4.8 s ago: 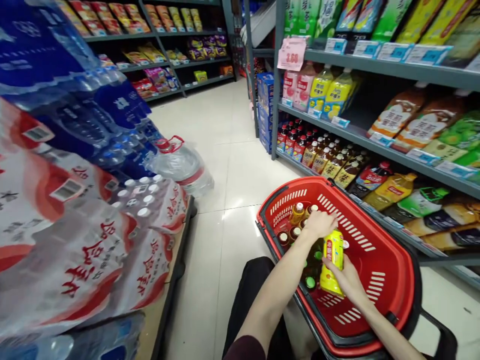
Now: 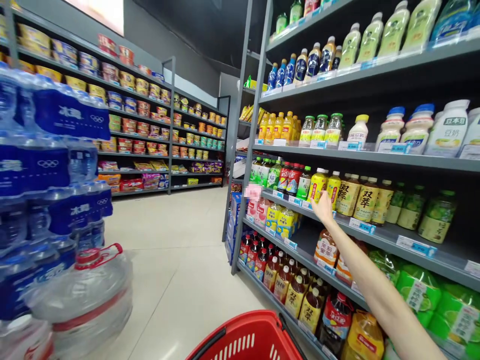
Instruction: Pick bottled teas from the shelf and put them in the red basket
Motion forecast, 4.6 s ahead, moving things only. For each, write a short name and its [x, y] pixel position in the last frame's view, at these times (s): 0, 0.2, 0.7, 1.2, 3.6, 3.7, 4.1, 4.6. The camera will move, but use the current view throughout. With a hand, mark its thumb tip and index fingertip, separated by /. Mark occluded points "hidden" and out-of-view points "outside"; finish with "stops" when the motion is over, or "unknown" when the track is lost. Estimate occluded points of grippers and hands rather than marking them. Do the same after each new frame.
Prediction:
right hand: [311, 197]/[319, 193] [302, 259]/[301, 245] outside outside unknown

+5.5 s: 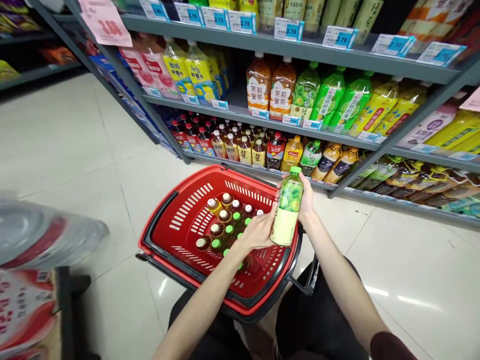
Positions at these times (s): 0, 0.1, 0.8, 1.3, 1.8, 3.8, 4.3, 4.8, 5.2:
green tea bottle with green cap: [287, 208] [286, 206] [289, 199] [292, 197] [291, 197] hidden hidden [281, 207] [282, 199]
left hand: [281, 232]/[276, 201] [279, 230]/[276, 201] [274, 220]/[281, 204] [276, 224]/[273, 202] [272, 221]/[269, 203] [285, 235]/[275, 221] unknown
right hand: [299, 171]/[284, 177] [300, 170]/[283, 177] [308, 169]/[293, 173] [318, 173]/[302, 176] [314, 173]/[302, 174] unknown

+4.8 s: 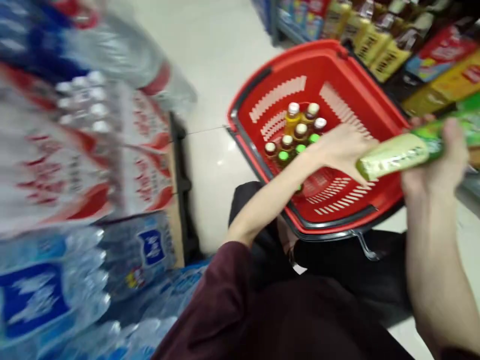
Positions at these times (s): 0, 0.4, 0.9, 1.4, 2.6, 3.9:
green tea bottle with green cap: [409, 152] [424, 140] [429, 138] [441, 174] [363, 281] hidden
left hand: [373, 181]/[370, 154] [378, 163]/[357, 159] [363, 166]/[350, 159] [313, 191]/[313, 185] [258, 237]/[280, 240] unknown
right hand: [463, 133]/[460, 125] [463, 103]/[436, 117] [441, 112]/[431, 125] [426, 162]/[432, 165] [359, 264]/[378, 267] unknown

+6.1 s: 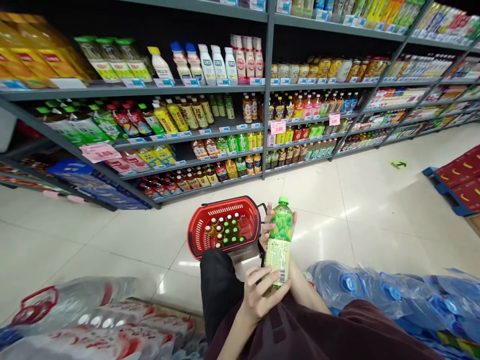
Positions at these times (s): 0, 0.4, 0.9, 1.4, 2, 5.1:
green tea bottle with green cap: [279, 243] [261, 239] [257, 248] [255, 248] [260, 246] hidden
left hand: [279, 278]/[287, 285] [267, 268]/[249, 257] [240, 266]/[264, 267] [242, 263]/[263, 274] [259, 278]/[252, 250] [217, 249]/[203, 250]

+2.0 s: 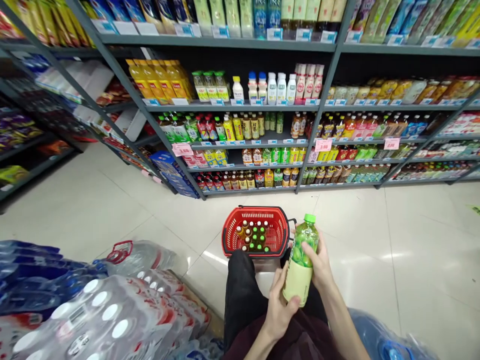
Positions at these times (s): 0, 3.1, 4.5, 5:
green tea bottle with green cap: [266, 248] [266, 248] [267, 240] [272, 269]
left hand: [297, 295]/[290, 263] [248, 249]/[236, 245] [239, 254]/[230, 252] unknown
right hand: [300, 245]/[305, 231] [265, 143]/[265, 144] [270, 242]/[269, 240] [277, 261]/[278, 257]

